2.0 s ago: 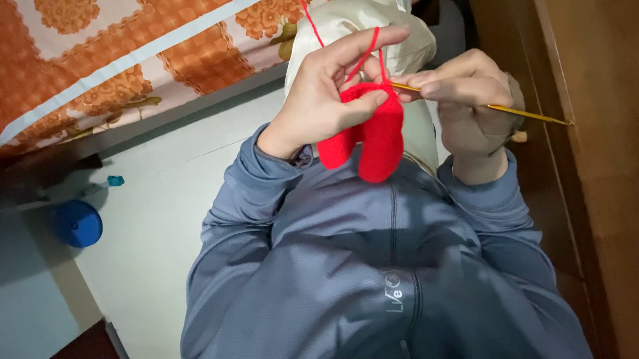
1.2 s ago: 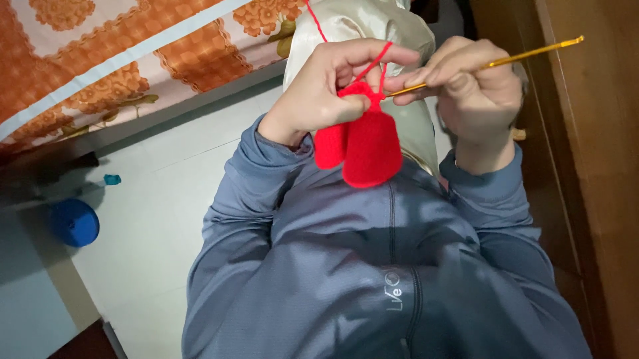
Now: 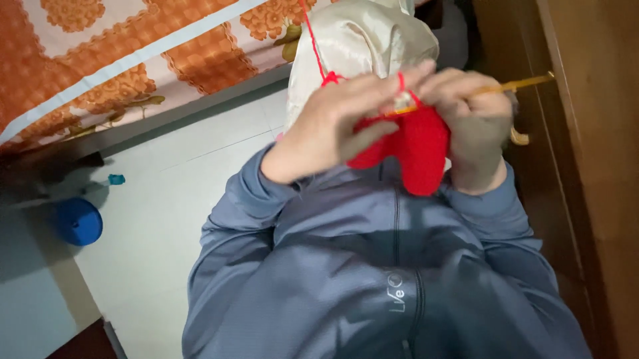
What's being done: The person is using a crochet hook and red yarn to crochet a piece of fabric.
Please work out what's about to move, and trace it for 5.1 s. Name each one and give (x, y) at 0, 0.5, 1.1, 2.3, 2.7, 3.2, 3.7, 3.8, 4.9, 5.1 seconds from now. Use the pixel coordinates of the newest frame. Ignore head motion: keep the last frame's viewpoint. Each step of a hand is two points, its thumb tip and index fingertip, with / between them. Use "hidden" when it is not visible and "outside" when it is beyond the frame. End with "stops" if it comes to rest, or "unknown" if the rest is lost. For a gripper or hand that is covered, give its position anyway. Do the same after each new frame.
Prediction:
gold crochet hook: (471, 95) (467, 55) (476, 51) (485, 54) (490, 68) (471, 96) (454, 49) (449, 50) (473, 101) (467, 103)
red crocheted fabric: (404, 145) (376, 143) (380, 137) (380, 134) (381, 128) (387, 116) (390, 130) (390, 131) (391, 121) (393, 118)
left hand: (395, 121)/(422, 67) (378, 100)/(407, 52) (360, 104)/(411, 54) (369, 96)/(407, 55) (368, 93)/(406, 53) (366, 82)/(403, 47) (376, 90)/(407, 47) (377, 89)/(409, 48) (370, 82)/(407, 45) (371, 79)/(406, 44)
right hand: (433, 90)/(432, 103) (448, 66)/(432, 70) (456, 59)/(443, 62) (453, 67)/(438, 68) (442, 77)/(431, 76) (428, 92)/(407, 85) (451, 47)/(434, 62) (446, 51)/(429, 65) (430, 91)/(415, 83) (428, 92)/(413, 82)

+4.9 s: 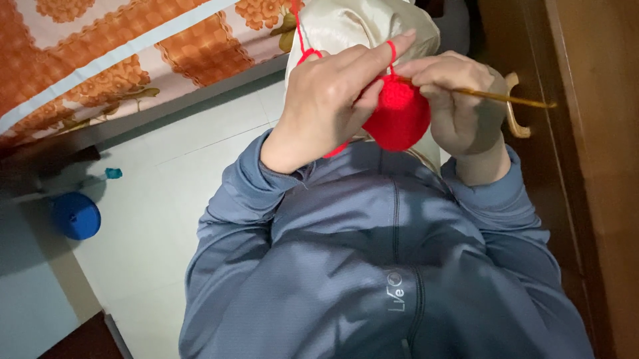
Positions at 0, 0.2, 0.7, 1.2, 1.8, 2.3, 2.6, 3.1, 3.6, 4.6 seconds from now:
gold crochet hook: (475, 94) (469, 95) (484, 46) (462, 101) (477, 108) (476, 53) (470, 76) (469, 102) (476, 83) (454, 50)
red crocheted fabric: (391, 115) (394, 111) (392, 120) (397, 112) (385, 128) (387, 120) (393, 130) (395, 119) (403, 116) (391, 100)
left hand: (369, 74)/(407, 35) (370, 71)/(407, 34) (373, 81)/(408, 33) (374, 70)/(411, 29) (403, 85)/(419, 44) (380, 77)/(411, 58) (393, 81)/(417, 55) (383, 73)/(405, 36) (414, 59)/(413, 10) (399, 52)/(425, 22)
right hand: (432, 83)/(416, 75) (429, 84)/(414, 74) (459, 54)/(445, 56) (423, 83)/(413, 75) (445, 95)/(432, 89) (467, 54)/(450, 57) (445, 75)/(429, 69) (430, 82)/(420, 85) (445, 66)/(440, 64) (450, 45)/(454, 24)

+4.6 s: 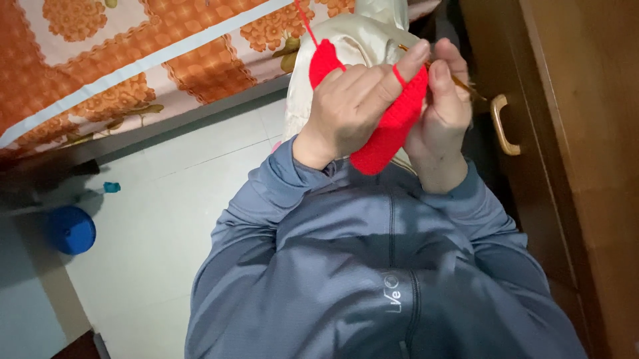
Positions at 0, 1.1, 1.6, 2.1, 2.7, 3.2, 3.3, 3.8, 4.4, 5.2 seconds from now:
gold crochet hook: (444, 74) (484, 105) (479, 76) (466, 91) (470, 74) (480, 78) (478, 83) (433, 130) (489, 115) (471, 93)
red crocheted fabric: (387, 118) (372, 138) (369, 143) (385, 123) (374, 134) (372, 132) (373, 132) (376, 131) (377, 129) (399, 102)
left hand: (394, 75)/(417, 50) (385, 106)/(397, 24) (373, 110)/(407, 38) (389, 104)/(412, 28) (375, 101)/(402, 31) (374, 101)/(399, 27) (371, 102)/(399, 27) (400, 95)/(393, 23) (380, 92)/(398, 58) (407, 95)/(425, 67)
right hand: (440, 69)/(444, 51) (440, 97)/(430, 98) (454, 79)/(445, 84) (432, 84)/(424, 82) (445, 77)/(438, 75) (434, 78)/(431, 82) (427, 78)/(424, 86) (406, 94)/(403, 93) (459, 104)/(445, 99) (447, 81)/(445, 69)

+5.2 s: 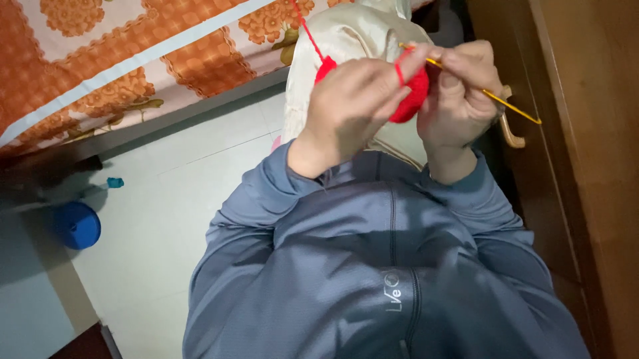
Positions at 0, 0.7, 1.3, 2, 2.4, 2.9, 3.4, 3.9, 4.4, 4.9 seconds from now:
gold crochet hook: (471, 85) (463, 70) (475, 93) (486, 83) (456, 78) (460, 80) (461, 63) (476, 67) (451, 114) (469, 118)
red crocheted fabric: (397, 96) (376, 110) (377, 120) (367, 141) (377, 122) (382, 123) (368, 133) (368, 129) (381, 111) (374, 123)
left hand: (406, 88)/(424, 58) (393, 79)/(378, 5) (391, 92)/(380, 4) (359, 112)/(404, 35) (389, 95)/(411, 15) (395, 95)/(401, 12) (380, 97)/(387, 19) (371, 97)/(383, 15) (382, 89)/(389, 11) (385, 84)/(393, 29)
right hand: (447, 73)/(445, 60) (446, 68)/(440, 62) (440, 87)/(431, 79) (450, 87)/(433, 88) (434, 82)/(425, 77) (428, 81)/(418, 72) (437, 68)/(431, 60) (443, 69)/(435, 65) (418, 94)/(410, 87) (431, 96)/(429, 96)

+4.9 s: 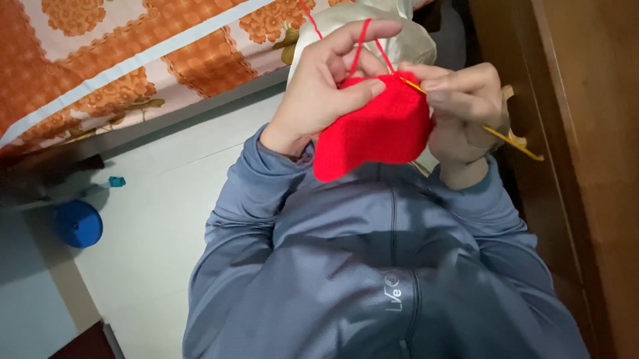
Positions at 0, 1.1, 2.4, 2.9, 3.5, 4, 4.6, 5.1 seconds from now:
gold crochet hook: (471, 119) (447, 52) (482, 62) (453, 78) (454, 64) (467, 74) (425, 111) (474, 114)
red crocheted fabric: (375, 124) (385, 80) (368, 136) (385, 116) (368, 140) (368, 128) (372, 115) (374, 119)
left hand: (386, 84)/(394, 29) (403, 68)/(403, 44) (376, 103)/(410, 55) (394, 85)/(404, 36) (374, 104)/(389, 37) (364, 99)/(389, 32) (392, 84)/(378, 14) (381, 84)/(385, 30)
right hand: (433, 97)/(431, 96) (449, 48)/(448, 30) (461, 67)/(452, 58) (420, 82)/(413, 70) (430, 70)/(426, 62) (427, 77)/(421, 72) (400, 85)/(394, 85) (452, 99)/(434, 91)

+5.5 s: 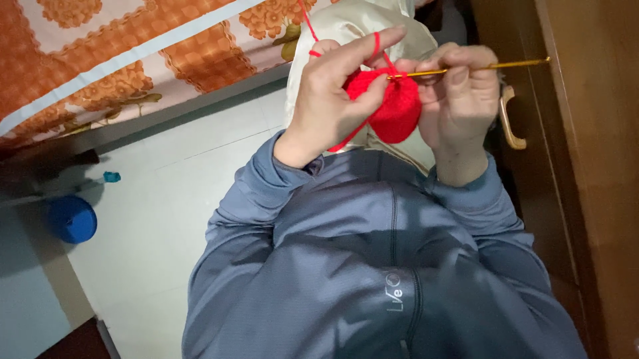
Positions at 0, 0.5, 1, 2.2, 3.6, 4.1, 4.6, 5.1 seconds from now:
gold crochet hook: (468, 69) (458, 52) (457, 55) (452, 84) (467, 68) (442, 115) (476, 116) (477, 66)
red crocheted fabric: (384, 108) (382, 79) (384, 99) (382, 116) (372, 125) (380, 115) (378, 129) (376, 112)
left hand: (378, 78)/(398, 35) (395, 70)/(417, 49) (396, 73)/(390, 24) (396, 90)/(405, 28) (361, 98)/(388, 25) (369, 86)/(391, 30) (391, 92)/(396, 24) (373, 80)/(388, 19)
right hand: (456, 70)/(449, 62) (454, 50)/(456, 29) (456, 54)/(452, 37) (432, 80)/(420, 74) (441, 71)/(438, 65) (408, 96)/(399, 92) (442, 98)/(438, 93) (465, 64)/(458, 60)

